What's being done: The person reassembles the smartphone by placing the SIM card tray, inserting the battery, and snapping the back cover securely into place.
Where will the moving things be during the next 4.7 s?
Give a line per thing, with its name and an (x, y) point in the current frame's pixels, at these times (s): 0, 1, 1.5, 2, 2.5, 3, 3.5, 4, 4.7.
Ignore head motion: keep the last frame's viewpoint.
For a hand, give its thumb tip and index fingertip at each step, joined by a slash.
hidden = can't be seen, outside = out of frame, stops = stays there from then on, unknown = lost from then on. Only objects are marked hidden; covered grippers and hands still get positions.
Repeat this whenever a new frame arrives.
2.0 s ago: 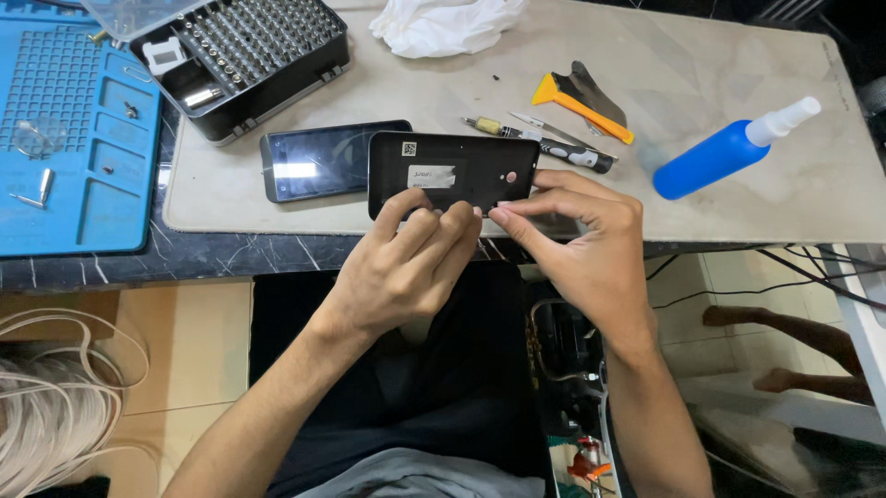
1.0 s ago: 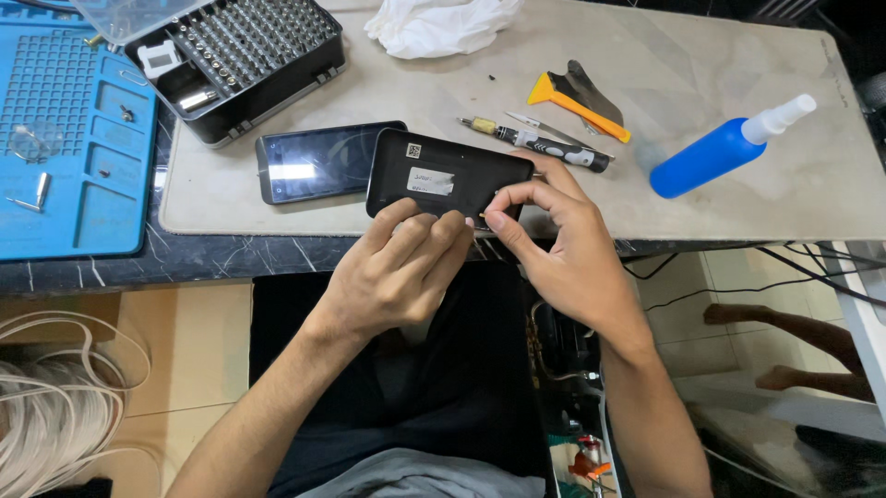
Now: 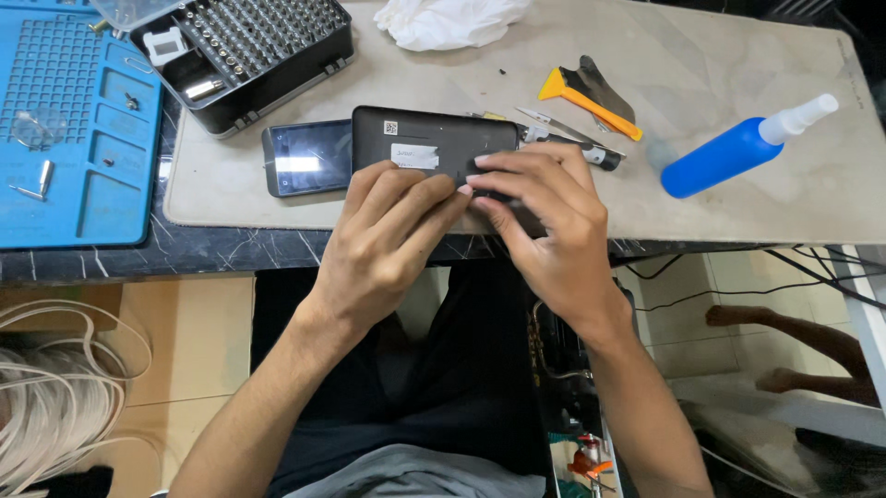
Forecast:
black phone back cover: (436, 155) (421, 177) (423, 177) (424, 179) (409, 172) (406, 184) (407, 206) (396, 154) (402, 163)
left hand: (459, 200)/(465, 190) (420, 208)/(429, 204) (414, 204)/(433, 213) (416, 205)/(437, 215) (426, 205)/(436, 206) (430, 226)/(429, 226) (425, 241)/(429, 245) (414, 197)/(436, 199) (427, 208)/(442, 204)
right hand: (474, 193)/(473, 177) (456, 223)/(446, 216) (458, 226)/(455, 220) (456, 228)/(456, 221) (495, 201)/(501, 181) (494, 198)/(493, 190) (569, 168)/(565, 169) (495, 201)/(496, 191) (488, 203)/(491, 196)

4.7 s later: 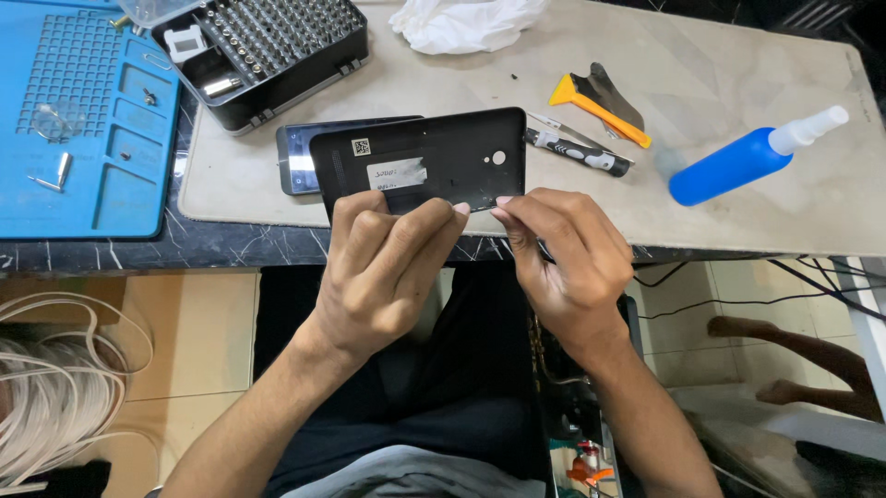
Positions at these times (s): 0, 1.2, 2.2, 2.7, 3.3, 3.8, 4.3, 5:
black phone back cover: (419, 166) (437, 216) (436, 224) (438, 224) (443, 225) stops
left hand: (442, 210)/(458, 207) (440, 255)/(459, 254) (449, 262)/(476, 262) (447, 259)/(477, 262) (456, 264)/(480, 263) (467, 264)/(481, 260) stops
right hand: (502, 207)/(505, 201) (557, 237)/(586, 227) (520, 255)/(545, 255) (518, 263)/(547, 263) (534, 257)/(547, 266) (542, 259)/(571, 254) (532, 274)/(570, 273) (547, 260)/(559, 270)

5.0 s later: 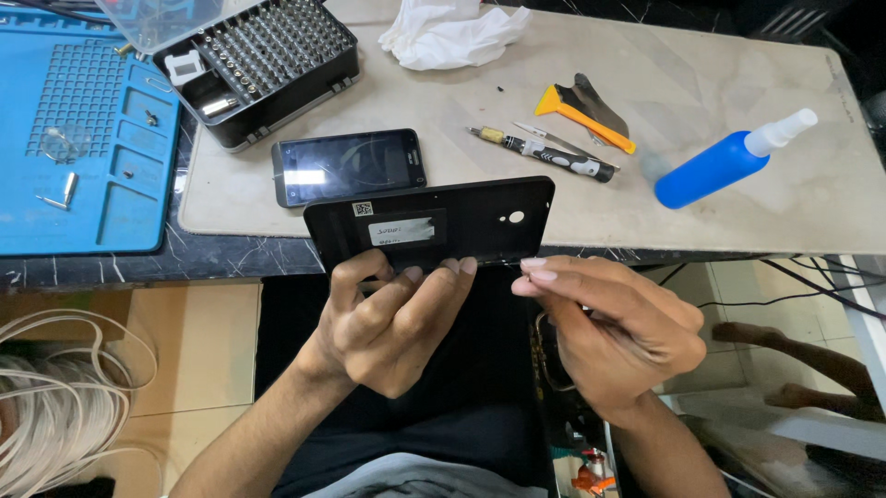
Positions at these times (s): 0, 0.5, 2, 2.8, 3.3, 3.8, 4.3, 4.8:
black phone back cover: (428, 228) (433, 227) (478, 224) (474, 134) (457, 187) (457, 200) (463, 209) (466, 207)
left hand: (454, 271)/(469, 268) (449, 279)/(467, 268) (436, 272)/(483, 248) (468, 191)/(483, 174) (475, 239)/(469, 237) (457, 264)/(472, 248) (462, 271)/(478, 261) (473, 267)/(484, 257)
right hand: (526, 263)/(537, 272) (510, 257)/(530, 255) (542, 238)/(553, 235) (539, 202)/(551, 203) (513, 235)/(521, 230) (514, 254)/(513, 250) (524, 261)/(521, 262) (529, 262)/(525, 256)

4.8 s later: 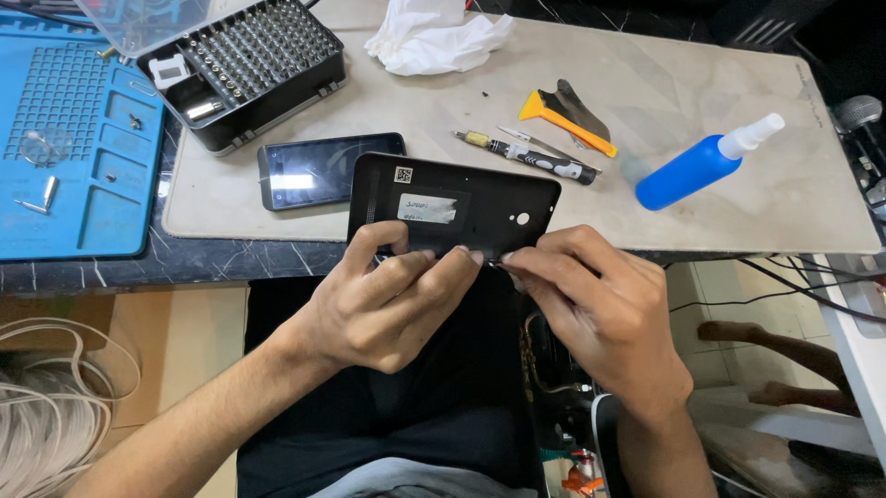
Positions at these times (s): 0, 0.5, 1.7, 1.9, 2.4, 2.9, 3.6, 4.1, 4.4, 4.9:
black phone back cover: (454, 209) (459, 174) (509, 169) (511, 170) (513, 168) (495, 162) (473, 184) (470, 200) (473, 216) (467, 223)
left hand: (461, 268)/(472, 258) (447, 212)/(477, 219) (464, 184)/(524, 213) (463, 183)/(525, 213) (467, 187)/(528, 216) (488, 223)/(515, 219) (497, 274)/(495, 269) (493, 285)/(512, 270) (507, 284)/(510, 285) (499, 290)/(507, 283)
right hand: (516, 263)/(512, 257) (530, 235)/(524, 223) (572, 240)/(593, 226) (570, 237)/(588, 226) (573, 233)/(593, 226) (566, 231)/(588, 221) (578, 238)/(576, 234) (573, 240)/(581, 253) (574, 263)/(579, 273) (575, 245)/(570, 274)

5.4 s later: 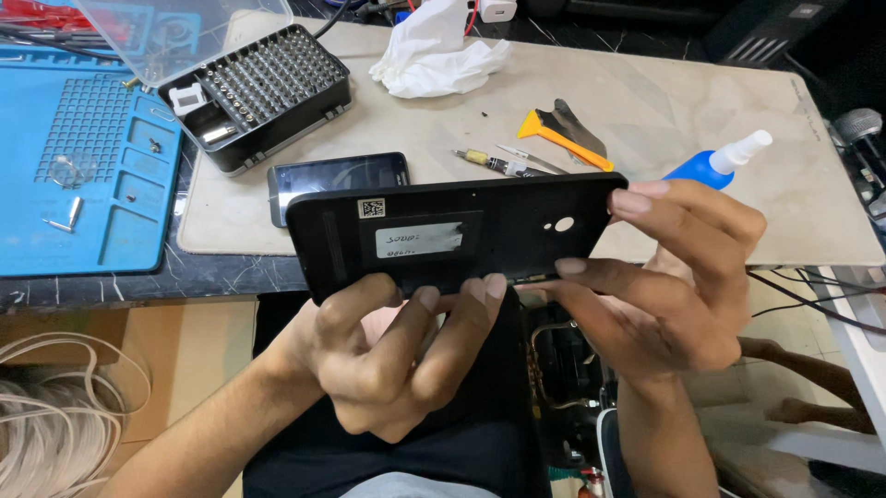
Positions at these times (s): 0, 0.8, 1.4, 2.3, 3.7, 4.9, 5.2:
black phone back cover: (454, 237) (444, 220) (485, 177) (498, 161) (466, 185) (464, 194) (464, 194)
black smartphone body with screen: (341, 192) (341, 192) (341, 192) (319, 169) (470, 183) (469, 193) (469, 193)
left hand: (485, 294)/(490, 290) (474, 277)/(482, 258) (403, 247)/(331, 171) (321, 215)/(280, 115) (428, 196)/(476, 152) (404, 207)/(495, 163) (415, 216)/(497, 164)
right hand: (548, 270)/(576, 265) (526, 213)/(514, 214) (554, 185)/(539, 177) (559, 175)/(544, 163) (532, 200)/(514, 188) (532, 219)/(506, 194) (533, 216)/(509, 182)

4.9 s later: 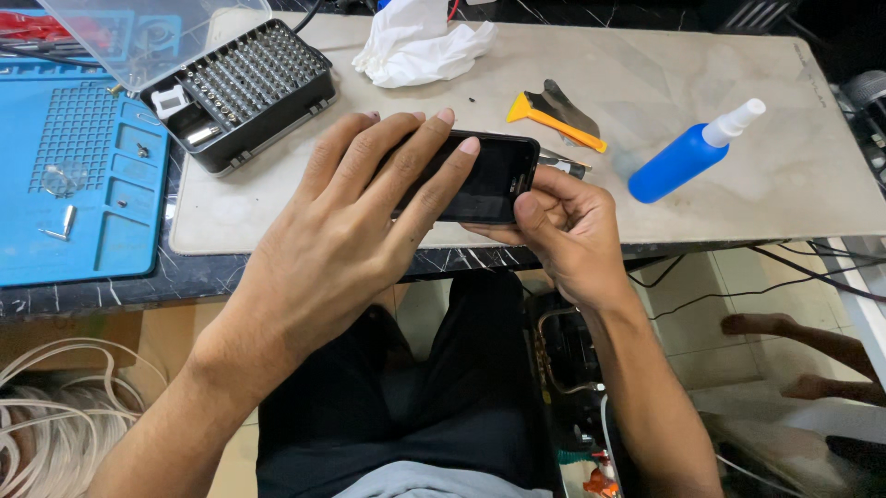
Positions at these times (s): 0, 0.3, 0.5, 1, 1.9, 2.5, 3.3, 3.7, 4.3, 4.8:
black phone back cover: (446, 178) (446, 178) (443, 178) (440, 185) (469, 234) (454, 216) (461, 246) (466, 237) (465, 268) (421, 176)
black smartphone body with screen: (446, 176) (446, 176) (443, 175) (440, 183) (469, 227) (454, 209) (461, 234) (466, 225) (465, 257) (421, 176)
left hand: (383, 194)/(470, 143) (394, 203)/(473, 145) (407, 196)/(466, 141) (418, 236)/(457, 136) (450, 278)/(491, 215) (420, 217)/(462, 195) (435, 241)/(468, 221) (417, 230)/(467, 218) (424, 237)/(459, 235) (412, 206)/(414, 184)
right hand: (516, 200)/(493, 177) (518, 198)/(496, 164) (516, 199)/(493, 167) (513, 201)/(488, 163) (529, 203)/(488, 186) (548, 180)/(501, 161) (512, 236)/(510, 224) (498, 257)/(512, 218) (490, 254)/(495, 243) (463, 156)/(479, 145)

